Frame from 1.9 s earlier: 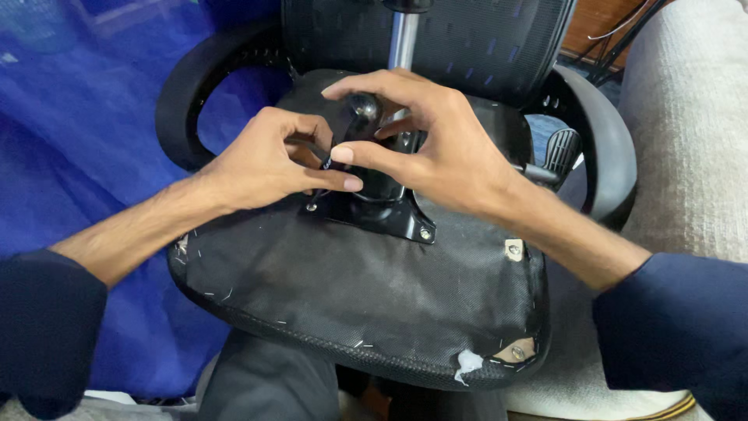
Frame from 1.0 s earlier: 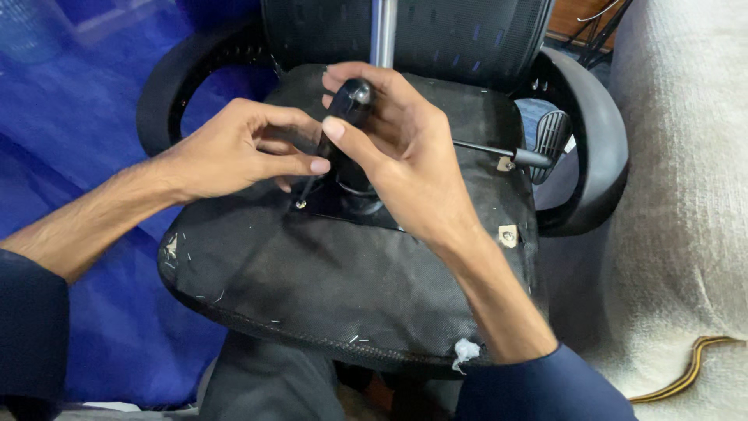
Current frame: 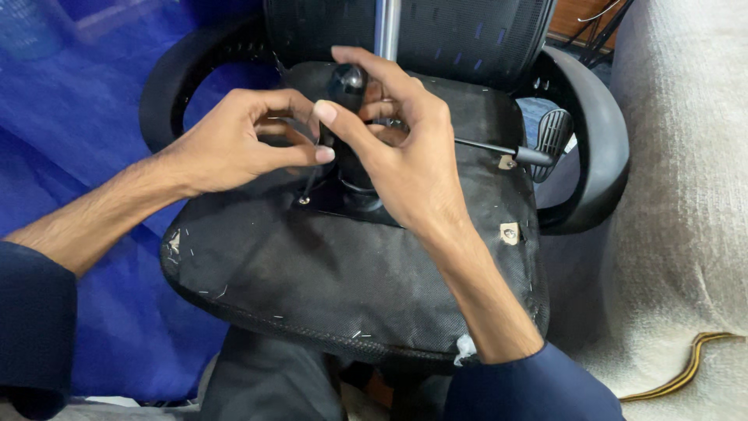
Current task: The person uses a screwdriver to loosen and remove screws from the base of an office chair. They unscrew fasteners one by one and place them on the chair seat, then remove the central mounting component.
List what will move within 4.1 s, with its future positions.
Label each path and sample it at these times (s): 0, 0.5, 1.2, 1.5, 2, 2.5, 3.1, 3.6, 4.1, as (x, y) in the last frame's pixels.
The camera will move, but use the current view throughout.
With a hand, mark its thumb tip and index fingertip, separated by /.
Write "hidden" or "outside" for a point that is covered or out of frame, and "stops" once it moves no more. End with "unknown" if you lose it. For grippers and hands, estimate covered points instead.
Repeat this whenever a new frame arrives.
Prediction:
left hand: (325, 158)/(327, 137) (325, 162)/(325, 146) (321, 155)/(328, 138) (324, 169)/(322, 151) (326, 161)/(324, 143) (330, 169)/(338, 151) (330, 166)/(331, 144) (328, 164)/(328, 151) (323, 163)/(327, 151)
right hand: (330, 118)/(345, 63) (324, 121)/(334, 59) (337, 108)/(359, 42) (325, 122)/(338, 63) (333, 119)/(358, 55) (322, 130)/(349, 66) (325, 112)/(353, 50) (326, 107)/(364, 37) (320, 109)/(358, 32)

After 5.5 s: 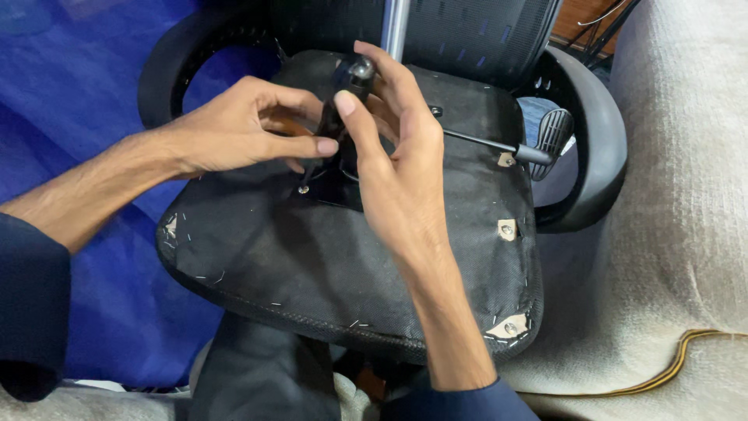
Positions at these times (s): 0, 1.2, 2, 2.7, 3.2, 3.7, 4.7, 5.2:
black-handled screwdriver: (337, 117) (336, 115) (341, 107) (337, 106) (337, 98) (343, 103) (338, 101) (330, 98)
left hand: (329, 153)/(327, 145) (335, 160)/(333, 144) (340, 150)/(332, 130) (340, 146)/(331, 137) (336, 142)/(328, 130) (338, 140)/(330, 126) (336, 131)/(338, 112) (333, 128)/(335, 101)
right hand: (341, 102)/(358, 48) (318, 116)/(345, 48) (349, 89)/(355, 18) (332, 109)/(357, 45) (328, 106)/(358, 50) (339, 98)/(361, 42) (330, 91)/(352, 25) (339, 84)/(349, 19)

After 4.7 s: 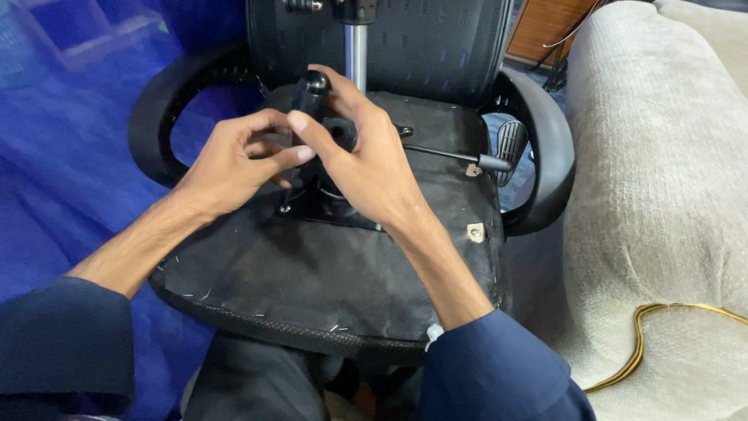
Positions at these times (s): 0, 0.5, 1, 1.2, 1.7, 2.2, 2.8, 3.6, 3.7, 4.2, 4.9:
left hand: (307, 153)/(308, 136) (303, 150)/(305, 126) (306, 155)/(304, 137) (315, 170)/(308, 141) (313, 160)/(305, 141) (314, 162)/(305, 143) (312, 163)/(304, 144) (304, 157)/(300, 144) (308, 159)/(300, 147) stops
right hand: (292, 118)/(308, 61) (299, 111)/(305, 56) (295, 117)/(299, 60) (286, 129)/(298, 76) (289, 123)/(303, 64) (285, 121)/(297, 71) (290, 125)/(305, 76) (301, 114)/(314, 54) (291, 122)/(318, 64) (283, 124)/(299, 70) (288, 128)/(305, 74)

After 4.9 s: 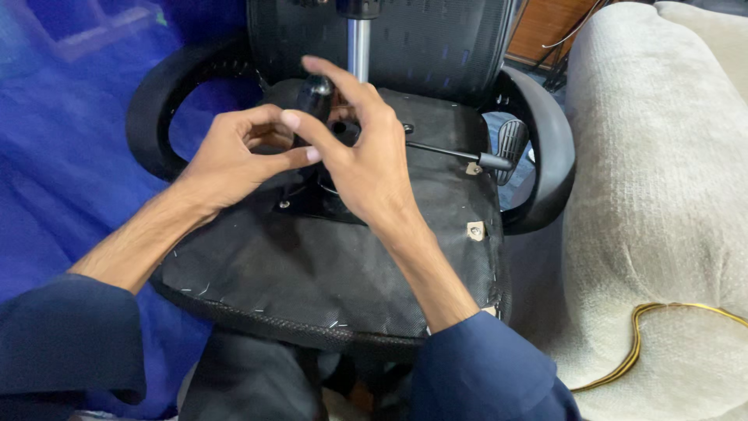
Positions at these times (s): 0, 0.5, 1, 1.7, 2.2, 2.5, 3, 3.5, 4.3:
black-handled screwdriver: (306, 129) (310, 126) (306, 128) (308, 127) (311, 130) (310, 127) (303, 124) (307, 125) (352, 131)
left hand: (313, 157)/(307, 135) (313, 161)/(309, 138) (311, 160)/(306, 128) (313, 155)/(309, 142) (318, 165)/(310, 140) (313, 161)/(307, 139) (306, 151)/(311, 141) (304, 171)/(302, 143) (289, 204)/(281, 197)
right hand: (292, 124)/(311, 69) (297, 121)/(315, 70) (290, 127)/(308, 66) (299, 116)/(325, 48) (298, 125)/(315, 78) (289, 117)/(315, 60) (288, 117)/(303, 58) (299, 123)/(312, 63) (339, 117)/(366, 69)

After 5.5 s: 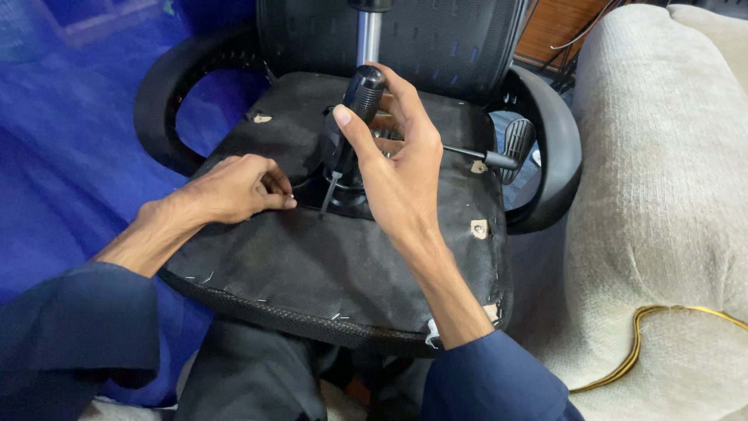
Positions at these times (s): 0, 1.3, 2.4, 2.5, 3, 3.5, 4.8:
black-handled screwdriver: (353, 129) (381, 127) (436, 128) (438, 121) (422, 129) (406, 180) (430, 183)
short silver screw: (292, 203) (327, 222) (388, 230) (380, 220) (386, 221) stops
left hand: (291, 206)/(281, 196) (312, 198)/(307, 195) (313, 174)/(309, 166) (311, 176)/(307, 168) (312, 177)/(308, 169) (311, 179)/(308, 172) (310, 186)/(303, 180)
right hand: (341, 115)/(369, 68) (372, 98)/(407, 58) (431, 87)/(446, 65) (441, 83)/(449, 63) (391, 125)/(401, 117) (387, 188)/(414, 163) (402, 193)/(421, 180)

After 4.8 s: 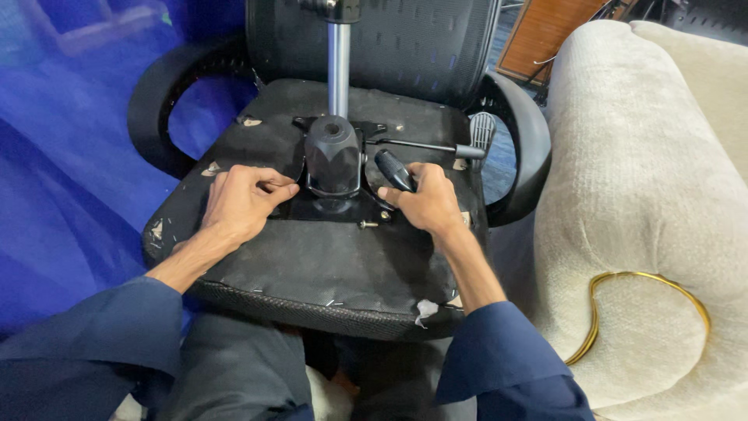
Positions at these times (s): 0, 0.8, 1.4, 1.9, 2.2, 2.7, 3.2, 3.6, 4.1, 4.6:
black-handled screwdriver: (409, 186) (398, 185) (412, 206) (399, 199) (399, 194) (398, 173) (399, 178) (393, 188) (393, 186) (410, 197)
long silver screw: (385, 215) (385, 215) hidden hidden hidden (365, 195) (321, 214) (335, 228) stops
left hand: (294, 189)/(288, 184) (295, 184)/(290, 178) (296, 184)/(291, 177) (296, 184)/(292, 175) (315, 202)/(306, 163) (313, 198)/(298, 152) (300, 186)/(292, 171) (330, 233)/(327, 223) (288, 189)/(288, 178) (299, 205)/(295, 192)
right hand: (383, 195)/(402, 183) (382, 198)/(386, 175) (382, 212)/(398, 188) (385, 207)/(392, 184) (382, 206)/(393, 188) (383, 193)/(391, 178) (372, 193)/(387, 184) (373, 198)/(387, 187) (374, 197)/(395, 175) (387, 208)/(402, 187)

